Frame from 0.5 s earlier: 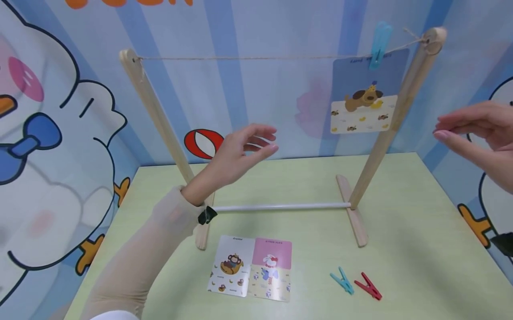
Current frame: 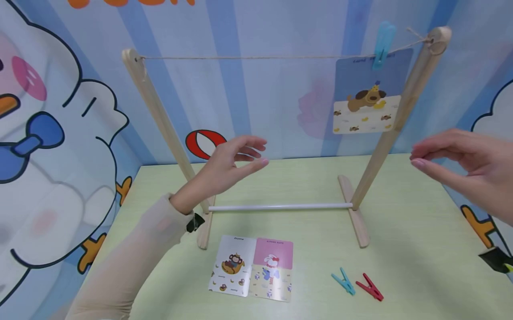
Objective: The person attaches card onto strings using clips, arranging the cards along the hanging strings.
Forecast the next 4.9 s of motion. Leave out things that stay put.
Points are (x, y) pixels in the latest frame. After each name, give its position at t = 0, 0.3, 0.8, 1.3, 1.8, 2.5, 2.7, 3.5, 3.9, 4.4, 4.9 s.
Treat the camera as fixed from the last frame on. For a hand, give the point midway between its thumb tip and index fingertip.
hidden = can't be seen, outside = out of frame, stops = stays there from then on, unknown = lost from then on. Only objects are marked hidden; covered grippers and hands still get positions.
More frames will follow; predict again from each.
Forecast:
left hand: (265, 155) (258, 162) (251, 169) (244, 176) (239, 187) (233, 204) (233, 206) (232, 219) (231, 224) (231, 229) (231, 233)
right hand: (399, 158) (385, 176) (372, 192) (356, 206) (346, 215) (339, 230) (338, 233) (334, 245) (333, 251) (333, 258) (331, 264)

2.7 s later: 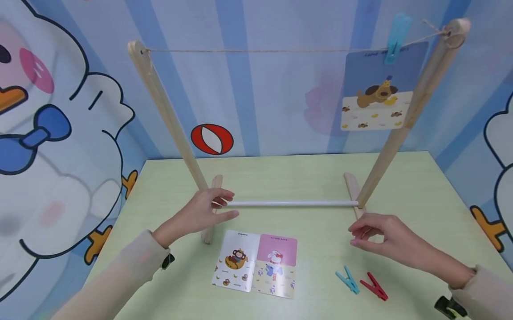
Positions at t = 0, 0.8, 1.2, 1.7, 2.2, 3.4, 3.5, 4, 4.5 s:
left hand: (237, 202) (236, 215) (235, 220) (235, 225) (235, 228) (236, 234) stops
right hand: (343, 232) (339, 244) (338, 250) (337, 257) (335, 262) stops

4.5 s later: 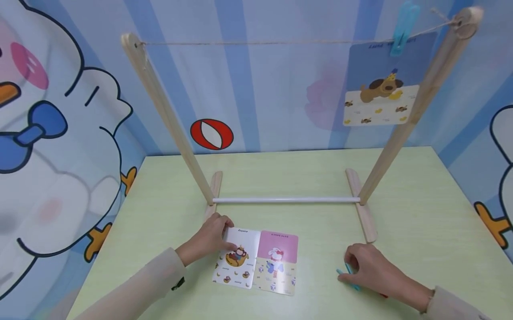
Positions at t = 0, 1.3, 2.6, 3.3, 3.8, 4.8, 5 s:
white monkey card: (236, 258) (236, 256) (231, 241) (230, 230) (231, 224) (240, 209) (243, 205)
blue clothespin: (349, 275) (351, 266) (349, 255) (350, 245) (352, 236) (356, 212) (356, 209)
left hand: (237, 232) (236, 228) (228, 216) (225, 206) (226, 202) (232, 188) (233, 185)
right hand: (334, 263) (338, 253) (337, 243) (338, 232) (341, 222) (347, 201) (347, 197)

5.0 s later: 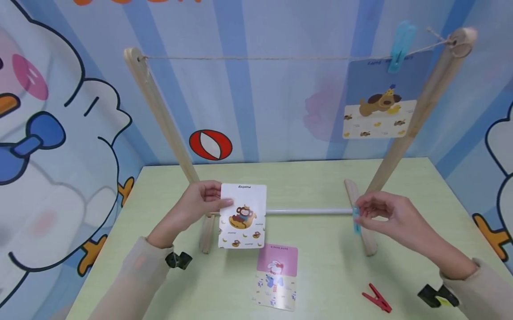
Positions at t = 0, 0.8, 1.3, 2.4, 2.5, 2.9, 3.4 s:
white monkey card: (242, 216) (247, 204) (252, 194) (263, 169) (265, 167) (271, 158) hidden
blue clothespin: (357, 220) (358, 203) (359, 194) (364, 162) (364, 157) (363, 141) hidden
left hand: (233, 195) (235, 184) (238, 175) (247, 151) (249, 150) (252, 142) unknown
right hand: (347, 208) (350, 193) (353, 184) (360, 155) (361, 151) (361, 137) unknown

